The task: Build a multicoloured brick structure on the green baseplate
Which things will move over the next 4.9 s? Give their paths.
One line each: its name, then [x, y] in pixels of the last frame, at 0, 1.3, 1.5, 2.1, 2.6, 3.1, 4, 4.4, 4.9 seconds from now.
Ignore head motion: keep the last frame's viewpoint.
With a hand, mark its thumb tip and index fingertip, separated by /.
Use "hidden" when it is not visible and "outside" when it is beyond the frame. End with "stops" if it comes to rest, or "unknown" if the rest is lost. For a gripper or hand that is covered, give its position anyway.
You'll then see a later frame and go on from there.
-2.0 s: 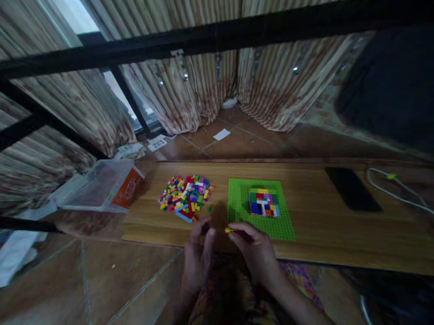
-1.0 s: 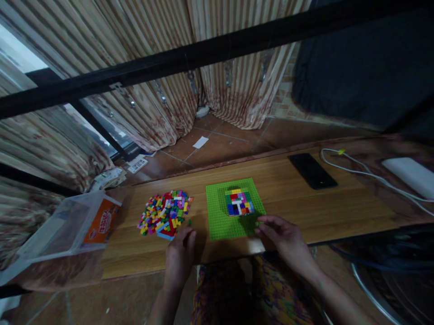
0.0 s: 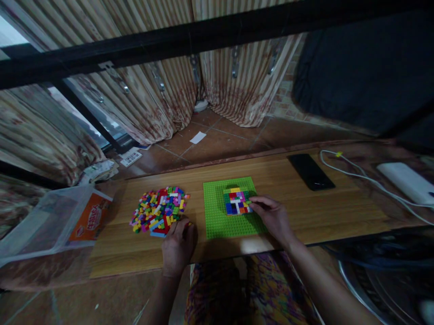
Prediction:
right hand: [250, 203]/[249, 201] [246, 199]/[248, 196] [247, 200]/[249, 197] [240, 220]/[238, 215] [197, 230]/[190, 227] [192, 227]/[190, 230] [244, 207]/[245, 207] [246, 206]/[244, 206] [245, 203]/[245, 198]

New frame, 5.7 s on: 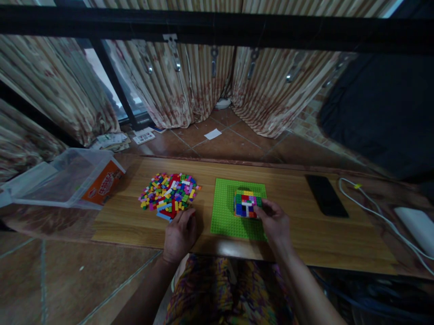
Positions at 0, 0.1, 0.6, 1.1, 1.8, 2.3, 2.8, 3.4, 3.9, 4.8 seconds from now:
small red brick: hidden hidden hidden hidden hidden hidden hidden hidden [194, 215] [254, 208]
left hand: [193, 219]/[196, 211] [193, 219]/[196, 212] [193, 219]/[196, 212] [193, 219]/[197, 213] [194, 219]/[197, 214] [194, 219]/[197, 214] [193, 220]/[197, 215] [173, 223]/[177, 213] [142, 211]/[142, 208] [144, 211]/[143, 207]
right hand: [255, 205]/[259, 200] [255, 205]/[259, 200] [264, 204]/[266, 203] [257, 206]/[261, 202] [258, 208]/[260, 202] [254, 206]/[259, 200] [272, 203]/[269, 205] [223, 229]/[219, 226] [192, 217]/[195, 216] [259, 209]/[254, 206]

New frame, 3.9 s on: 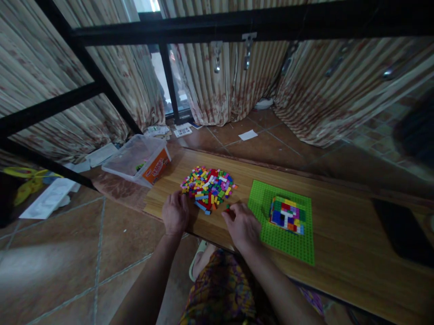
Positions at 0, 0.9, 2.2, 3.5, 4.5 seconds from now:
small red brick: [228, 210] [299, 220] [292, 218] hidden hidden
right hand: [226, 212]/[229, 212] [306, 223]/[298, 218] [299, 228]/[289, 219] [241, 218]/[236, 212] [236, 213]/[230, 214]

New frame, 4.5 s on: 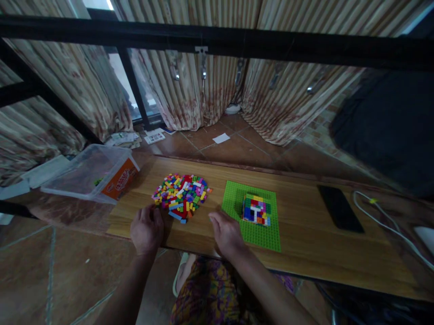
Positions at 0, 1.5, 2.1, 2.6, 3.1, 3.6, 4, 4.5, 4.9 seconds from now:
right hand: [212, 217]/[206, 219] [275, 221]/[272, 215] [272, 217]/[275, 207] [275, 215]/[277, 210] [272, 216]/[271, 210] [263, 212]/[256, 206] [265, 212]/[263, 205] [262, 209]/[266, 201] [260, 208]/[263, 201]

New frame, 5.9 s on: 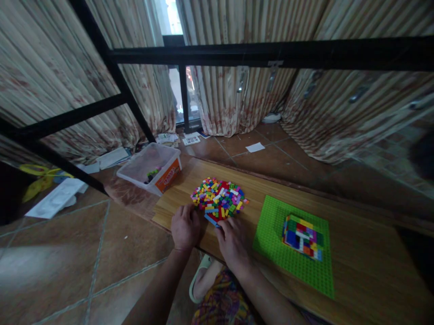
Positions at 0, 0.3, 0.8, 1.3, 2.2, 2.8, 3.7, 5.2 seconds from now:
small orange brick: hidden hidden hidden hidden hidden [245, 226] [285, 273] [336, 291]
left hand: [193, 212]/[194, 207] [193, 210]/[193, 205] [193, 210]/[193, 204] [193, 211]/[193, 206] [193, 211]/[194, 207] [199, 217]/[198, 208] [285, 272]/[284, 277] [305, 235]/[306, 237]
right hand: [219, 228]/[217, 229] [217, 228]/[216, 230] [222, 226]/[218, 228] [237, 222]/[234, 218] [231, 217]/[228, 219] [250, 225]/[242, 226] [291, 279]/[287, 278] [343, 294]/[325, 283]

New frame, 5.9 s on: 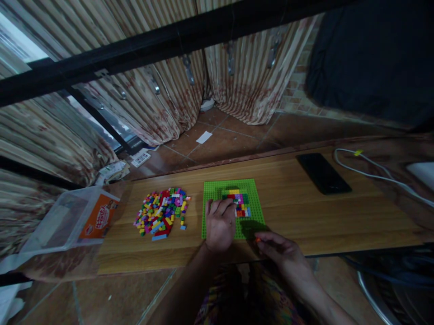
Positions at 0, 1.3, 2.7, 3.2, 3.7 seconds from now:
left hand: [234, 211]/[239, 207] [222, 222]/[225, 212] [187, 248]/[188, 234] [140, 240]/[140, 232] [146, 239]/[147, 232]
right hand: [258, 242]/[255, 237] [232, 207]/[229, 207] [223, 228]/[220, 227] [187, 225]/[176, 229] [187, 222]/[179, 224]

